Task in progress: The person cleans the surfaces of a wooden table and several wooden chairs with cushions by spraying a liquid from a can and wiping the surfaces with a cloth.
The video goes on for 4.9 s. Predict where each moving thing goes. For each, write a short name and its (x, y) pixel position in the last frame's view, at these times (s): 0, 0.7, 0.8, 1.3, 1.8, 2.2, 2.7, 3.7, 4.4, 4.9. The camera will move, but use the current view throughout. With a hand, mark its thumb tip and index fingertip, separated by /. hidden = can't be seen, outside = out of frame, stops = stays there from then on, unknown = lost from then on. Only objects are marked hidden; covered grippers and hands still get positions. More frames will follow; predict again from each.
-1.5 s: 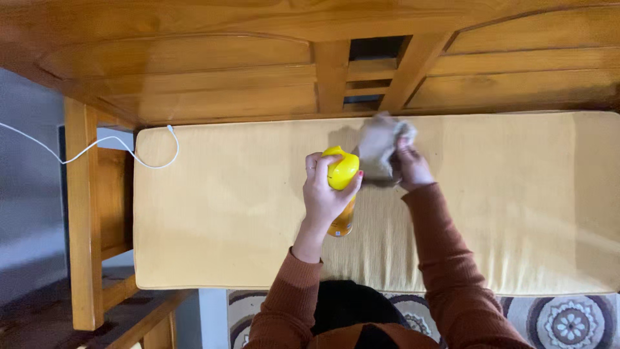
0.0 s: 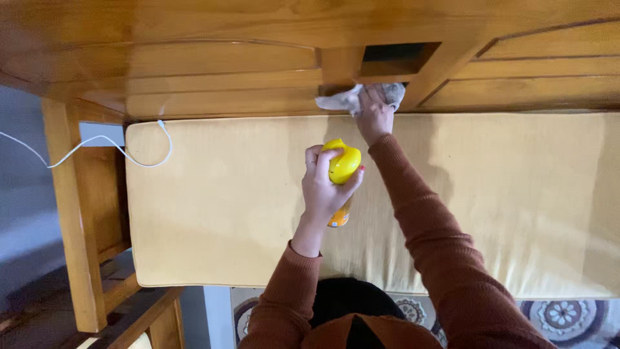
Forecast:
orange spray can with yellow cap: (341, 177) (342, 192) (342, 188) (334, 173) (374, 177) (377, 189) (373, 193) (403, 209) (542, 184) (555, 181)
light grey cleaning cloth: (360, 98) (382, 134) (383, 119) (364, 119) (439, 60) (532, 78) (515, 94) (429, 106) (545, 116) (574, 119)
left hand: (362, 168)/(339, 152) (361, 178)/(340, 165) (362, 174)/(341, 161) (353, 159)/(333, 147) (393, 169)/(374, 153) (398, 177)/(379, 162) (393, 185)/(374, 168) (418, 200)/(403, 186) (558, 176)/(548, 158) (571, 176)/(561, 155)
right hand: (358, 109)/(359, 89) (388, 141)/(394, 123) (385, 136)/(394, 117) (360, 123)/(362, 113) (439, 83)/(454, 64) (505, 90)/(512, 77) (511, 94)/(482, 82) (454, 100)/(444, 90) (584, 106)/(571, 90) (596, 115)/(582, 101)

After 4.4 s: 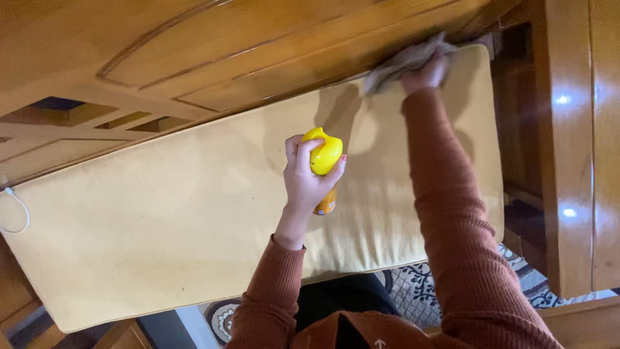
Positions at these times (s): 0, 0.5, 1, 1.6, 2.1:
orange spray can with yellow cap: (325, 170) (345, 161) (303, 168) (288, 182) (277, 213)
light grey cleaning cloth: (409, 61) (439, 56) (392, 63) outside outside
left hand: (344, 156)/(320, 142) (364, 149)/(343, 132) (320, 156)/(297, 142) (307, 167)/(281, 157) (292, 196)/(263, 190)
right hand: (440, 40)/(425, 26) (457, 46)/(442, 33) (401, 44)/(393, 34) outside (308, 21)/outside

